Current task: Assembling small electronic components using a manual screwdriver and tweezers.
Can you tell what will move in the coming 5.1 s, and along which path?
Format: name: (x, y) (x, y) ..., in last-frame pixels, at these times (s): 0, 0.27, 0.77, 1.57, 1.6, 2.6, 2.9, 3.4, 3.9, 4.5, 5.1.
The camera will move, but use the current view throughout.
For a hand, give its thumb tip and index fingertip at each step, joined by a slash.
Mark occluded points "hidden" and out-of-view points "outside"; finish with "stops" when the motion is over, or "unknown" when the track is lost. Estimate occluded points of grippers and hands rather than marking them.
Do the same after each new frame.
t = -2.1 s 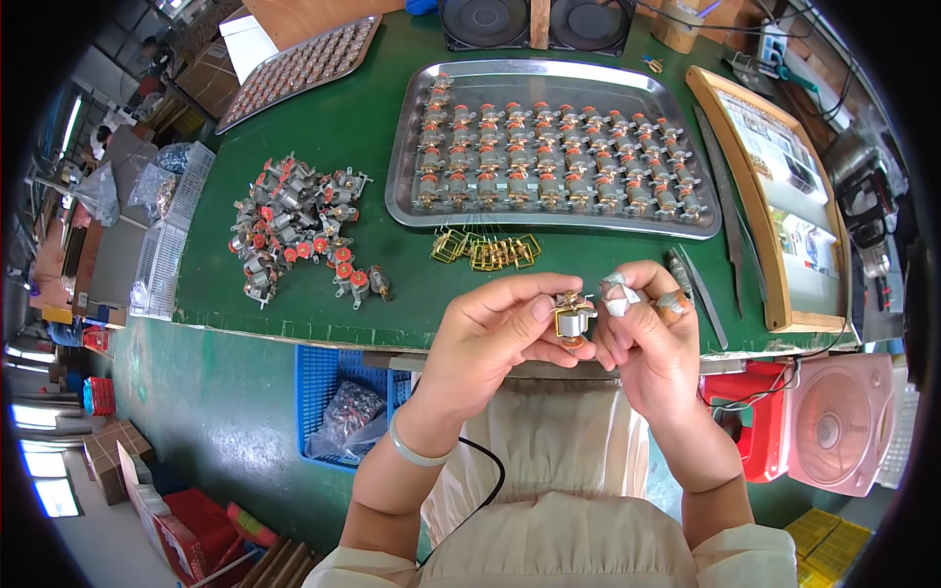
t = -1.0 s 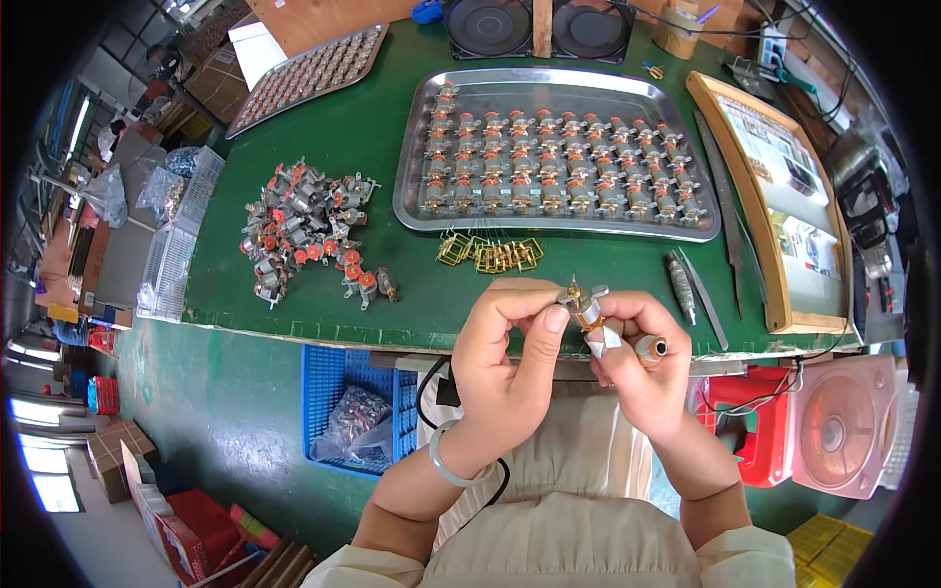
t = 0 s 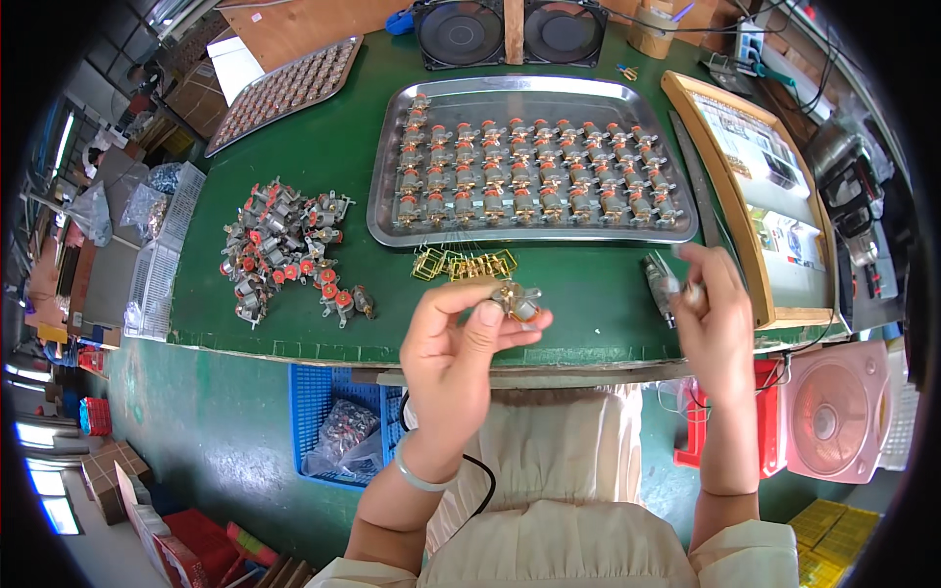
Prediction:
small metal motor with orange cap: (516, 300) (532, 297) (540, 304) (542, 304) (541, 303) (504, 290) (479, 270) (448, 259) (459, 275) (452, 108) (447, 118)
orange-handled screwdriver: (694, 295) (695, 294) (723, 291) (643, 345) (639, 354) (613, 350) (572, 330) (571, 330) (524, 317) (473, 104) (400, 222)
metal tweezers: (666, 270) (671, 277) (692, 267) (578, 342) (577, 343) (554, 340) (549, 315) (548, 313) (557, 320) (569, 330) (569, 330)
left hand: (496, 305)/(502, 288) (503, 303)/(511, 292) (522, 309)/(526, 299) (535, 332)/(523, 303) (534, 332)/(522, 303) (507, 320)/(493, 276) (483, 301)/(476, 243) (436, 289)/(439, 223) (476, 311)/(415, 229) (446, 295)/(418, 268) (373, 317)/(367, 301)
right hand: (672, 299)/(679, 266) (696, 299)/(696, 285) (701, 296)/(713, 267) (599, 369)/(590, 339) (597, 366)/(589, 339) (576, 365)/(563, 340) (587, 329)/(576, 307) (582, 330)/(572, 299) (514, 302)/(500, 269) (478, 107)/(475, 102) (391, 245)/(398, 218)

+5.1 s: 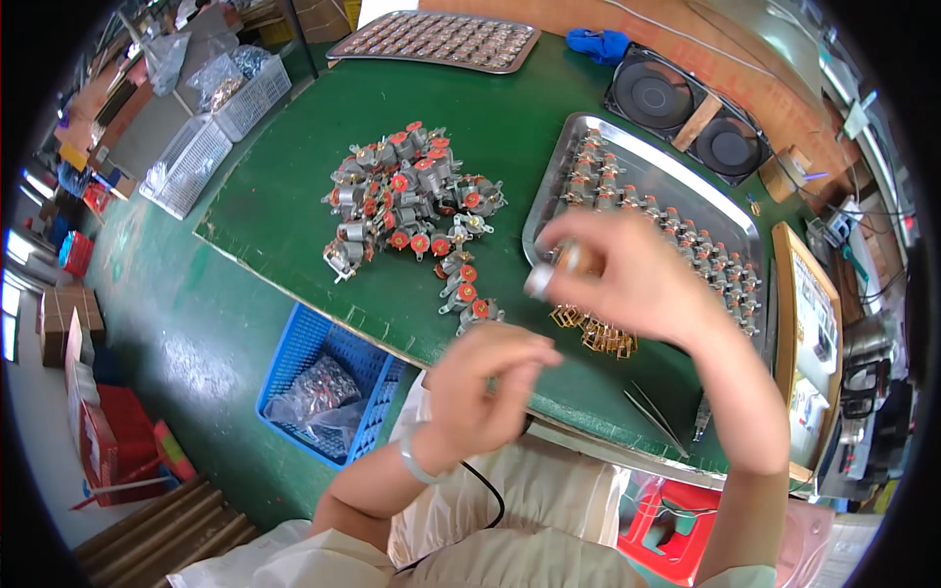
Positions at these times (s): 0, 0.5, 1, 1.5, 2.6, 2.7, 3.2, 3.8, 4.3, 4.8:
small metal motor with orange cap: hidden hidden (572, 386) (587, 406) (619, 402) (626, 410) (633, 428) (631, 395) (615, 357) (601, 375)
orange-handled screwdriver: (575, 259) (532, 366) (623, 384) (623, 428) (730, 420) (736, 427) (714, 456) (732, 398) (699, 419) (657, 377)
metal tweezers: (657, 417) (657, 417) (657, 417) (657, 417) (657, 417) (657, 417) (657, 417) (657, 417) (683, 390) (699, 455)
gray tape-wrapped tool: (703, 416) (703, 416) (703, 416) (703, 416) (715, 398) (720, 401) (665, 418) (692, 377) (690, 396) hidden
bunch of three orange-capped motors: (465, 294) (490, 296) (496, 323) stops
left hand: (524, 349)/(537, 335) (505, 347)/(510, 330) (552, 388)/(567, 349) (565, 411)/(586, 370) (591, 403)/(595, 378) (598, 408)/(604, 387) (598, 428)/(615, 417) (605, 398)/(618, 363) (590, 342)/(594, 323) (573, 359)/(579, 342)
right hand: (558, 277)/(570, 251) (534, 370)/(543, 357) (586, 405)/(619, 391) (604, 414)/(617, 388) (716, 419)/(733, 409) (721, 422)/(735, 410) (697, 436)/(699, 411) (695, 394)/(707, 388) (689, 419)/(708, 414) (652, 366)/(657, 323)

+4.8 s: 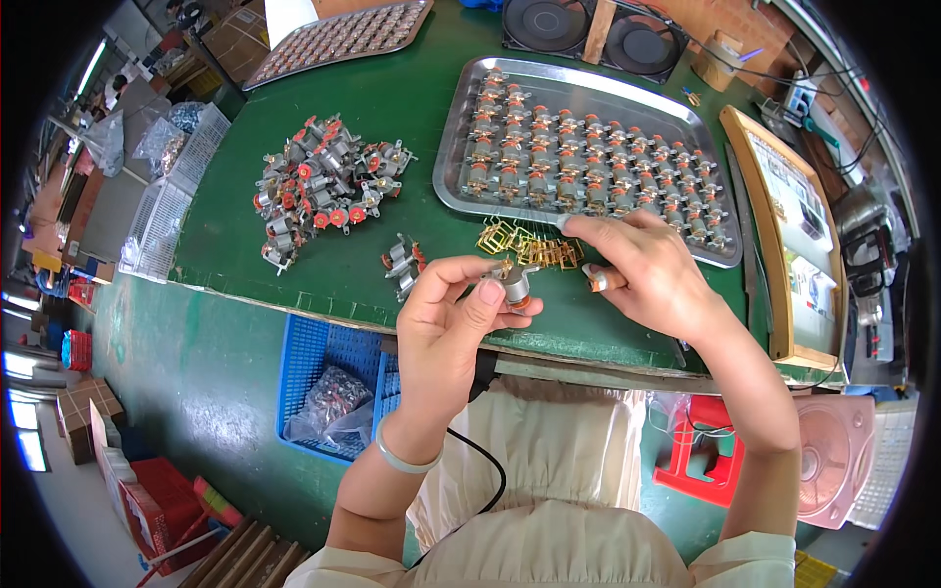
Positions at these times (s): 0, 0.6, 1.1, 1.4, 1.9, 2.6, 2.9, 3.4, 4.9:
small metal motor with orange cap: (513, 284) (520, 282) (530, 283) (536, 283) (536, 283) (572, 307) (573, 308) (579, 309) (551, 272)
orange-handled screwdriver: (606, 281) (600, 293) (612, 296) (610, 302) (614, 299) (649, 288) (647, 292) (648, 298) (623, 348)
brass rectangular frame: hidden hidden (591, 264) (589, 268) (599, 267) (577, 299) (578, 300) (582, 302) (548, 271)
left hand: (488, 278)/(495, 262) (495, 278)/(501, 260) (508, 281)/(511, 263) (516, 283)/(517, 262) (518, 283)/(519, 263) (555, 304)/(554, 283) (559, 303)/(556, 285) (567, 306)/(567, 288) (534, 281)/(539, 236)
right hand: (600, 273)/(581, 223) (594, 286)/(571, 222) (612, 289)/(586, 225) (608, 294)/(589, 223) (613, 286)/(604, 213) (599, 309)/(592, 240) (604, 308)/(599, 245) (608, 317)/(611, 237) (616, 363)/(627, 329)

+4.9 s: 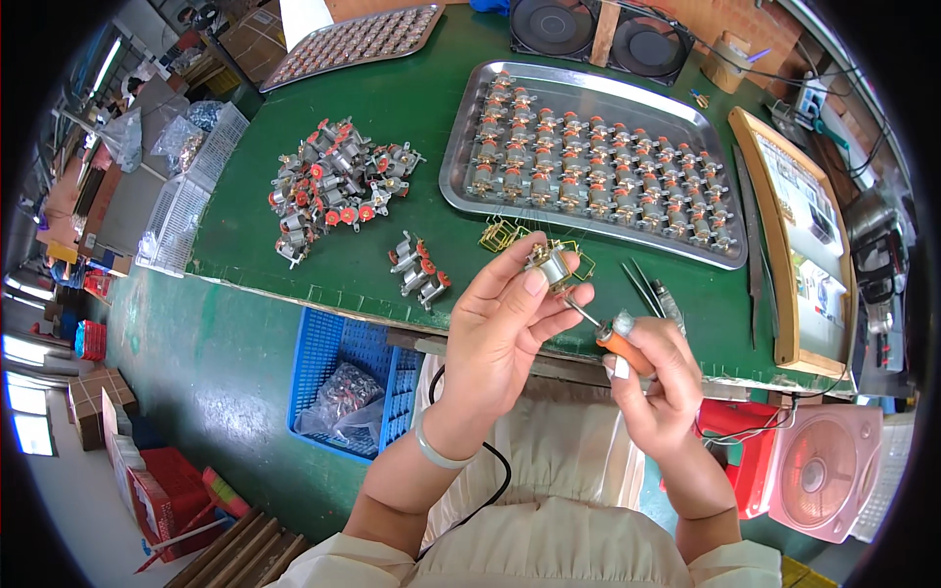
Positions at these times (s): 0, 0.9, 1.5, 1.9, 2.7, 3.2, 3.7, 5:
small metal motor with orange cap: (550, 269) (542, 271) (532, 258) (526, 266) (575, 285) (591, 302) stops
orange-handled screwdriver: (620, 345) (609, 345) (619, 338) (609, 334) (704, 319) (658, 245) (651, 247) (647, 233)
brass rectangular frame: (547, 268) (538, 266) (530, 254) (523, 261) (576, 283) (590, 301) stops
left hand: (532, 277)/(540, 235) (528, 289)/(516, 233) (512, 275)/(512, 232) (516, 284)/(502, 232) (571, 302)/(575, 258) (582, 319)/(593, 284) stops
right hand: (614, 360)/(625, 327) (640, 333)/(601, 341) (605, 354)/(634, 328) (637, 324)/(600, 323) (709, 311)/(716, 271) (667, 257)/(681, 181) (663, 247)/(664, 187) (648, 220)/(652, 186)

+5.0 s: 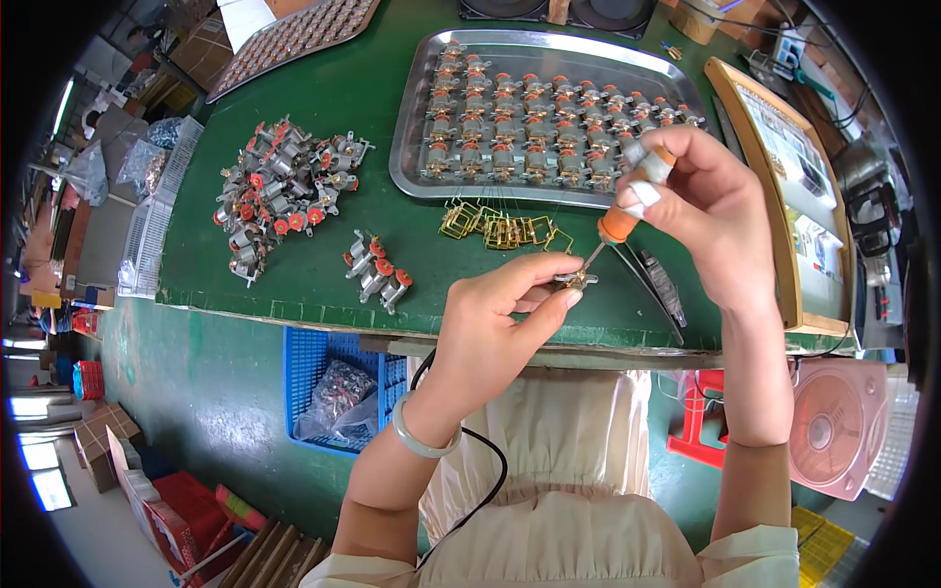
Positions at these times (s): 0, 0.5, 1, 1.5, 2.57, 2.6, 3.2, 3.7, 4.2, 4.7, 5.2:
small metal motor with orange cap: (575, 279) (568, 275) (578, 294) (591, 296) (583, 292) (583, 292) (582, 291) (580, 289) (571, 273) (584, 285) (607, 286)
orange-handled screwdriver: (629, 203) (689, 238) (677, 279) (693, 281) (666, 244) (666, 244) (654, 233) (654, 230) (712, 272) (634, 354) (671, 315)
brass rectangular frame: (575, 278) (568, 272) (573, 292) (584, 294) (580, 290) (580, 290) (579, 290) (579, 287) (571, 269) (579, 280) (600, 280)
left hand: (569, 301)/(573, 261) (562, 297)/(564, 248) (541, 269)/(569, 248) (561, 287)/(580, 249) (574, 309)/(582, 270) (574, 308)/(582, 270) (575, 302)/(583, 270) (575, 301)/(580, 268) (561, 289)/(570, 248) (560, 281)/(566, 264) (581, 286)/(577, 266)
right hand: (630, 188)/(631, 148) (682, 192)/(686, 216) (626, 272)/(610, 251) (658, 272)/(633, 260) (659, 257)/(673, 174) (655, 255)/(668, 172) (653, 229)/(661, 159) (649, 234)/(676, 205) (686, 264)/(704, 240) (581, 327)/(618, 292) (616, 325)/(600, 297)

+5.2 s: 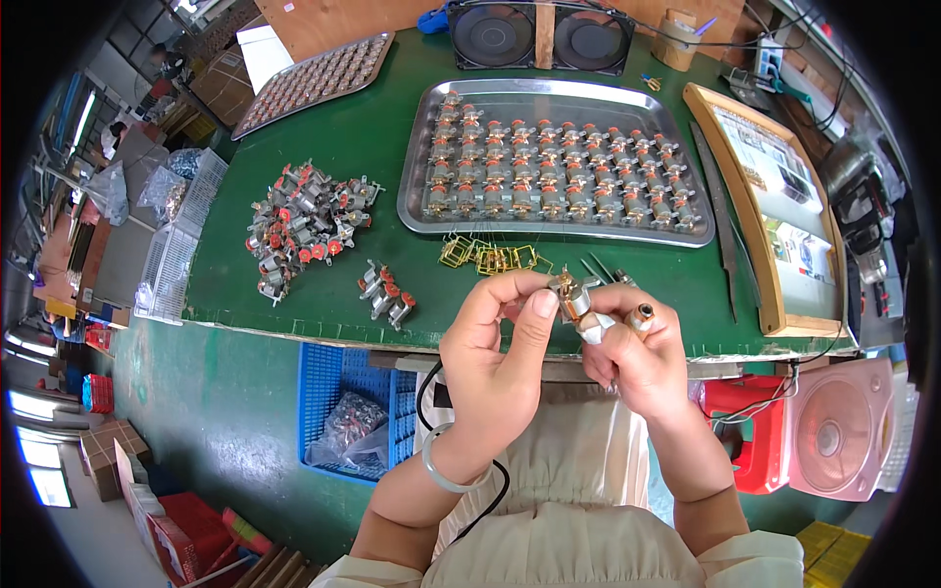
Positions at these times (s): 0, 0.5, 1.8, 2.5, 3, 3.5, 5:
small metal motor with orange cap: (573, 298) (576, 293) (516, 287) (555, 324) (563, 331) (556, 306) (545, 290)
orange-handled screwdriver: (637, 320) (629, 342) (605, 292) (675, 338) (670, 319) (645, 388) (693, 334)
metal tweezers: (595, 269) (595, 269) (592, 270) (632, 368) (636, 367) (600, 342) (631, 309)
brass rectangular frame: (568, 294) (568, 288) (512, 290) (548, 321) (557, 328) (553, 307) (539, 289)
left hand: (547, 297)/(545, 282) (551, 303)/(545, 290) (481, 297)/(496, 279) (520, 323)/(531, 321) (528, 332)/(537, 327) (535, 316)/(540, 302) (544, 319)/(529, 282)
right hand: (586, 332)/(572, 310) (589, 317)/(589, 289) (613, 294)/(623, 281) (629, 355)/(601, 330) (625, 336)/(604, 338) (616, 364)/(610, 332) (651, 319)/(648, 302)

